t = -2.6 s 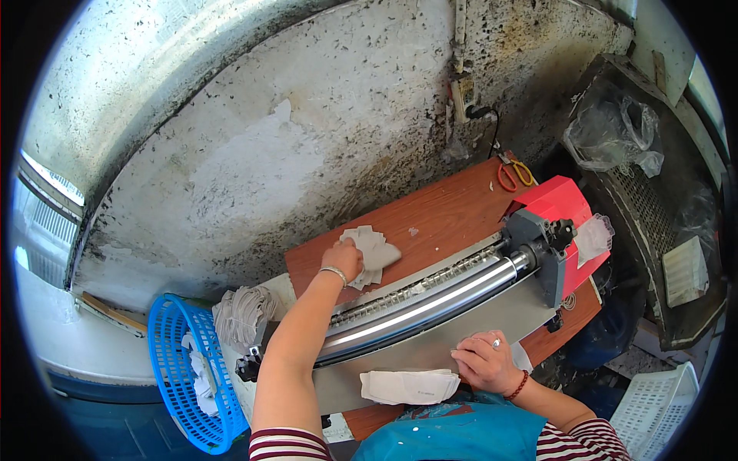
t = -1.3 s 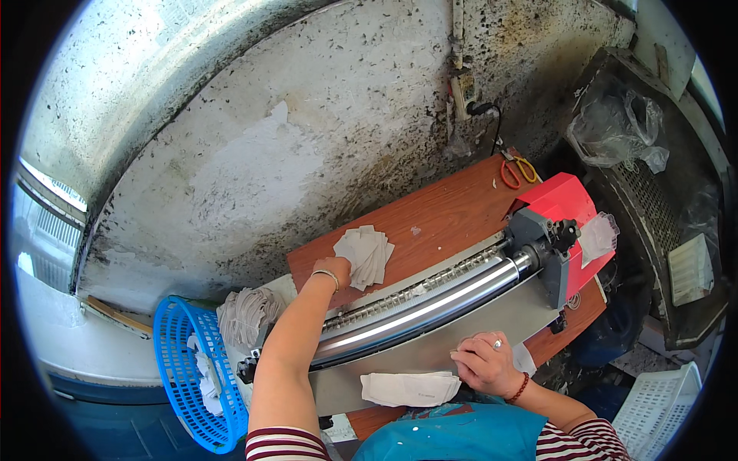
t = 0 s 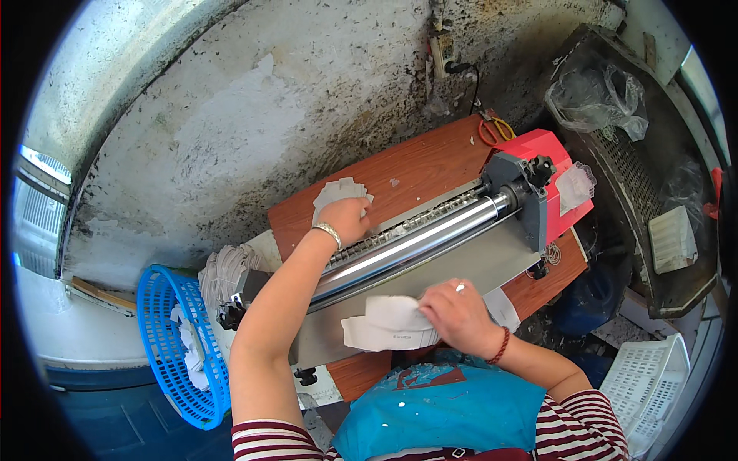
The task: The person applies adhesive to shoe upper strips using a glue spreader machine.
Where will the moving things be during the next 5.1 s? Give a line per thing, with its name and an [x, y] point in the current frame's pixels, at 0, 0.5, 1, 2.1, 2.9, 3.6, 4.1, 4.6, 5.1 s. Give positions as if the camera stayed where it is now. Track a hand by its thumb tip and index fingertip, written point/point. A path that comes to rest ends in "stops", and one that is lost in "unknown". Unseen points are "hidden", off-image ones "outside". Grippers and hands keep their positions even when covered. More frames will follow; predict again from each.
white shoe upper strip: [398, 312] [423, 284] [414, 283] [349, 204] [440, 245] [349, 190] [339, 201] stops
left hand: [363, 220]/[367, 212] [387, 236]/[386, 232] [388, 237]/[386, 233] [353, 186]/[356, 187] [428, 228]/[432, 214] [343, 174]/[344, 169] [347, 223]/[351, 220] [345, 226]/[351, 223] [346, 216]/[351, 214]
right hand: [428, 311]/[428, 307] [450, 277]/[448, 271] [430, 290]/[424, 284] [432, 300]/[429, 294] [454, 246]/[442, 234] [452, 278]/[443, 269] [442, 301]/[438, 294] [422, 319]/[419, 311] [419, 332]/[415, 318]

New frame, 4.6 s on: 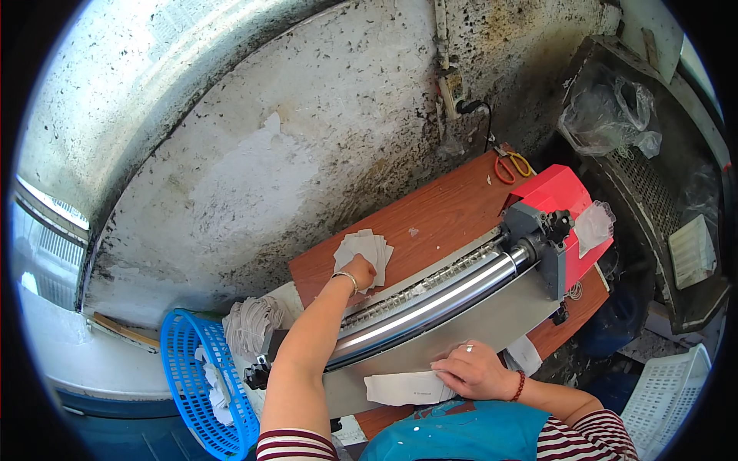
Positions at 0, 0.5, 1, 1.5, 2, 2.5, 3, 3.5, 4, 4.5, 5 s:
white shoe upper strip: [409, 388] [409, 388] [409, 388] [406, 388] [450, 361] [423, 277] [365, 259] [359, 252] hidden hidden hidden
white shoe upper strip: hidden hidden hidden hidden [414, 387] [414, 387] [414, 387] [458, 344] [405, 253] [364, 257] [361, 260]
white shoe upper strip: hidden hidden hidden hidden hidden hidden hidden [414, 387] [414, 387] [411, 387] [460, 349]
left hand: [367, 276]/[373, 273] [367, 266]/[372, 263] [387, 262]/[391, 255] [397, 266]/[402, 257] [408, 279]/[414, 270] [405, 278]/[408, 270] [358, 265]/[361, 256] [400, 274]/[399, 270] [379, 250]/[379, 245] [364, 279]/[364, 269] [406, 282]/[406, 277]
right hand: [442, 374]/[439, 367] [439, 385]/[436, 372] [431, 387]/[426, 375] [429, 386]/[428, 380] [474, 353]/[472, 348] [476, 335]/[475, 328] [435, 383]/[434, 374] [482, 333]/[480, 334] [440, 383]/[438, 369] [443, 379]/[442, 374] [480, 339]/[482, 336]

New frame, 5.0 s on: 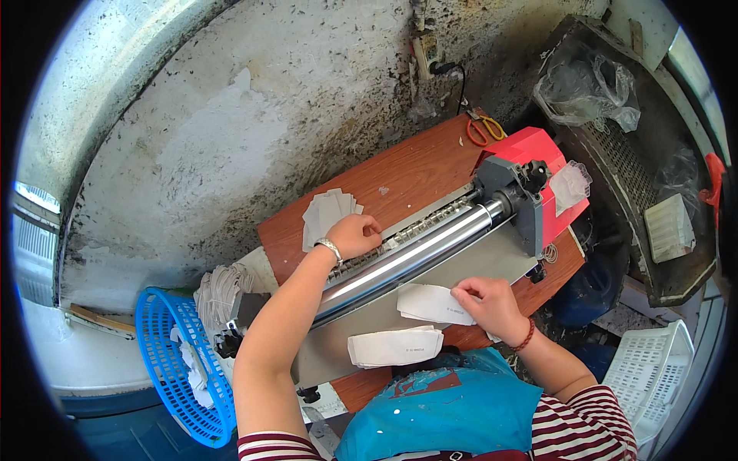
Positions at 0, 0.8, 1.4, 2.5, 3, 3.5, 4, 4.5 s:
white shoe upper strip: [437, 304] [431, 311] [448, 272] [332, 216] [324, 209] [324, 209] hidden hidden
white shoe upper strip: hidden hidden [433, 310] [447, 309] [439, 297] [384, 212] [331, 217] [334, 208]
left hand: [377, 239]/[376, 234] [382, 234]/[386, 224] [399, 238]/[399, 233] [313, 234]/[314, 232] [340, 232]/[336, 227] [362, 215]/[361, 207] [329, 245]/[331, 235] [343, 233]/[344, 221]
right hand: [457, 295]/[459, 292] [455, 306]/[456, 304] [463, 276]/[464, 272] [461, 300]/[462, 294] [453, 285]/[455, 281] [422, 337]/[422, 322] [417, 342]/[413, 332] [416, 341]/[416, 333]

